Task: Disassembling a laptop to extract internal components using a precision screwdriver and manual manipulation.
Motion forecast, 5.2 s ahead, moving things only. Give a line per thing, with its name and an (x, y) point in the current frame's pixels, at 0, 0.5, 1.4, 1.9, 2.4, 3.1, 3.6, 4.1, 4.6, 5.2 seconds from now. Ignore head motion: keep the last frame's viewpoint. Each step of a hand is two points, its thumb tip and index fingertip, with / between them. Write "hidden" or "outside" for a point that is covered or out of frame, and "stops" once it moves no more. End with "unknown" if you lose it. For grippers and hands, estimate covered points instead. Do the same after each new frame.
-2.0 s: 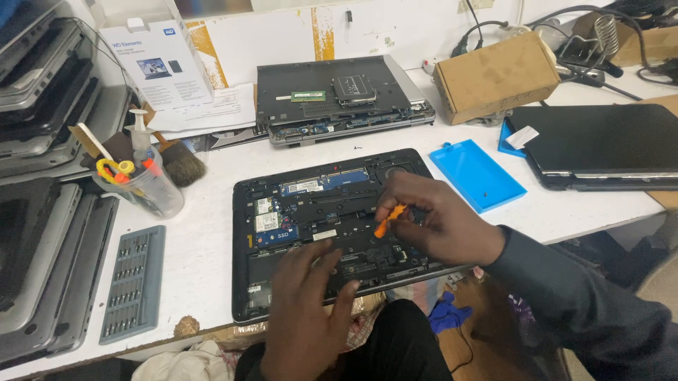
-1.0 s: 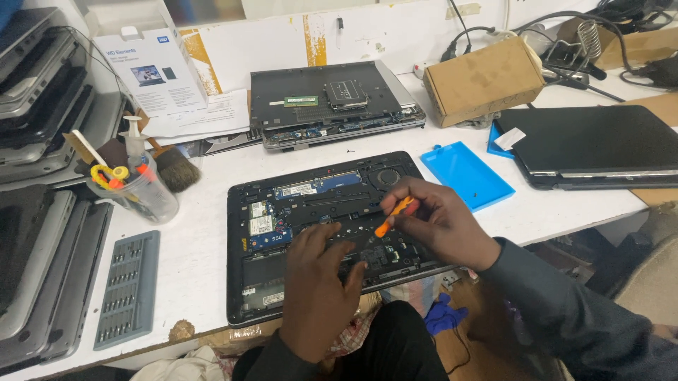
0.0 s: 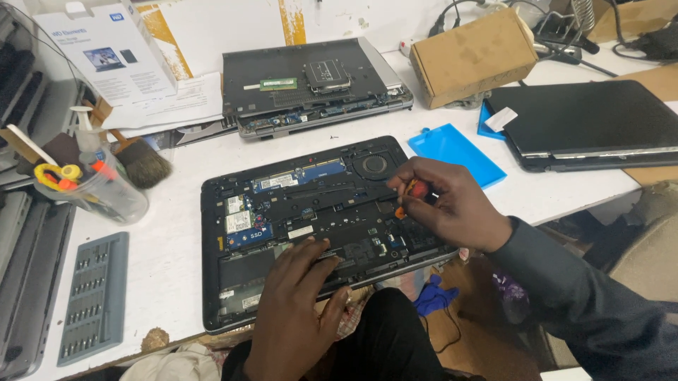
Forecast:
orange and red screwdriver: (408, 200) (395, 207) (388, 211) (392, 211) (395, 213) (398, 207) (399, 207) (403, 202) (410, 188) (399, 191)
left hand: (346, 288)/(338, 259) (372, 271)/(362, 238) (392, 267)/(377, 224) (381, 248)/(379, 223) (387, 248)/(386, 217) (389, 248)/(386, 218) (386, 247)/(383, 223) (387, 242)/(380, 222) (344, 242)/(350, 240) (299, 249)/(304, 243)
right hand: (403, 197)/(392, 189) (402, 207)/(384, 212) (378, 205)/(361, 205) (410, 212)/(383, 212) (382, 203)/(383, 205) (408, 212)/(387, 210) (411, 212)/(393, 212) (402, 203)/(393, 205) (404, 193)/(399, 176) (397, 192)/(387, 183)

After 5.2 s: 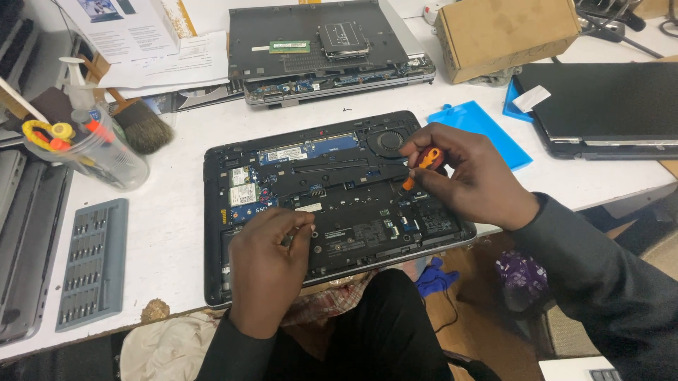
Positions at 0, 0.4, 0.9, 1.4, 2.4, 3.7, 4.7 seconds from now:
orange and red screwdriver: (420, 170) (413, 172) (403, 173) (410, 172) (414, 172) (385, 184) (463, 155)
left hand: (307, 227)/(313, 221) (308, 234)/(317, 229) (314, 225)/(330, 226) (321, 230)/(336, 231) (323, 246)/(348, 219) (323, 219)/(333, 211) (306, 233)/(313, 224)
right hand: (417, 171)/(407, 160) (412, 171)/(396, 161) (403, 176)/(376, 183) (398, 190)/(391, 170) (403, 187)/(398, 174) (379, 185)/(376, 165) (456, 154)/(448, 143)

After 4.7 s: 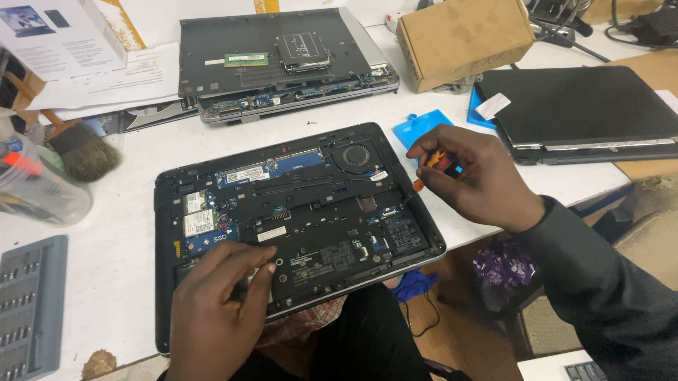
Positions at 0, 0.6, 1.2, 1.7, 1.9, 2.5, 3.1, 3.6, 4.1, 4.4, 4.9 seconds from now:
orange and red screwdriver: (428, 171) (401, 191) (402, 188) (412, 182) (407, 186) (415, 180) (355, 221) (326, 227) (382, 227) (337, 240) (367, 222)
left hand: (266, 266)/(275, 254) (296, 338)/(283, 297) (294, 335)/(284, 297) (291, 336)/(285, 296) (293, 336)/(285, 298) (296, 340)/(286, 300) (275, 312)/(261, 269) (307, 258)/(320, 240) (275, 278)/(278, 256) (284, 276)/(287, 255) (286, 286)/(317, 263)
right hand: (421, 170)/(412, 160) (390, 181)/(386, 184) (398, 177)/(379, 171) (438, 173)/(395, 187) (404, 177)/(399, 184) (407, 183)/(398, 178) (343, 223)/(339, 221) (314, 229)/(310, 228) (365, 204)/(344, 197) (327, 256)/(308, 245) (344, 235)/(331, 232)

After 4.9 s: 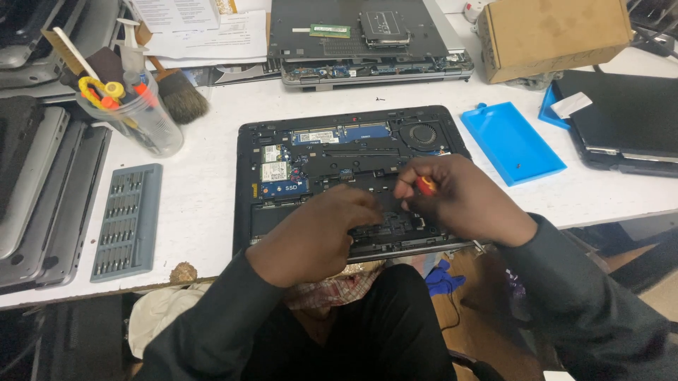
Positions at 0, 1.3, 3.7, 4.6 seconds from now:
orange and red screwdriver: (432, 193) (476, 211) (441, 350) hidden
left hand: (350, 237)/(380, 222) (367, 216)/(379, 219) (533, 146)/(551, 124) (359, 212)/(368, 211)
right hand: (407, 202)/(395, 198) (444, 208)/(437, 198) (430, 357)/(411, 347) (389, 221)/(378, 217)

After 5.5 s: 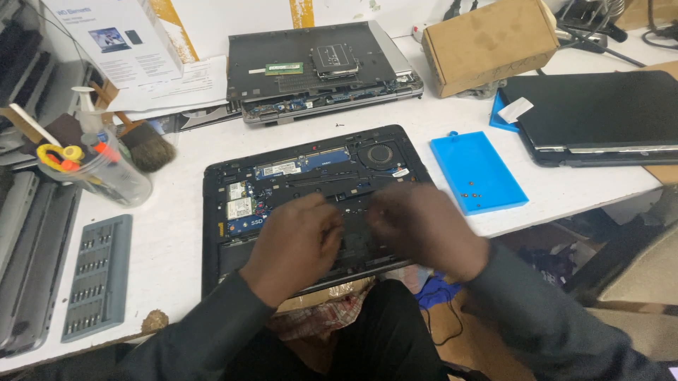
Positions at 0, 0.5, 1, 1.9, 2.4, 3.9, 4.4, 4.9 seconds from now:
orange and red screwdriver: hidden hidden (520, 248) (367, 338) (351, 292) (415, 267) (393, 275) (384, 277)
left hand: (334, 227)/(335, 227) (468, 182)/(463, 194) (418, 240)/(416, 249) (309, 357)/(320, 335) (290, 327)/(292, 322) (85, 239)/(86, 237) (74, 250)/(91, 230) (132, 285)/(86, 257)
right hand: (376, 219)/(374, 218) (496, 183)/(500, 195) (497, 218)/(483, 207) (389, 344)/(386, 319) (365, 297)/(371, 260) (395, 272)/(377, 246) (365, 276)/(361, 253) (355, 284)/(349, 261)

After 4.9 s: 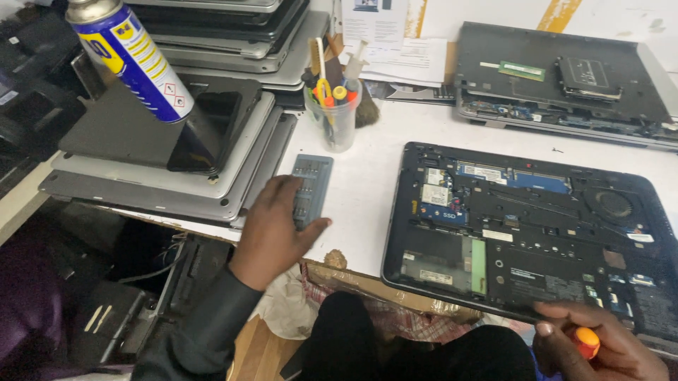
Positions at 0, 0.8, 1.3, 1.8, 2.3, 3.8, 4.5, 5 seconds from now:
orange and red screwdriver: (585, 344) (473, 277) (390, 248) (394, 249) (394, 247) (432, 233) (435, 257) (555, 249)
grey screwdriver bit case: (306, 195) (355, 221) stops
left hand: (326, 221)/(302, 181) (309, 267)/(313, 225) (307, 244)/(318, 231) (322, 240)/(328, 232) (344, 258)/(352, 245) (376, 247)/(374, 236) (378, 255)/(381, 243) (391, 204)/(392, 193)
right hand: (537, 331)/(538, 303) (447, 294)/(440, 255) (380, 260)/(373, 237) (382, 261)/(376, 238) (380, 258)/(375, 237) (443, 232)/(447, 206) (436, 265)/(448, 259) (548, 254)/(579, 225)

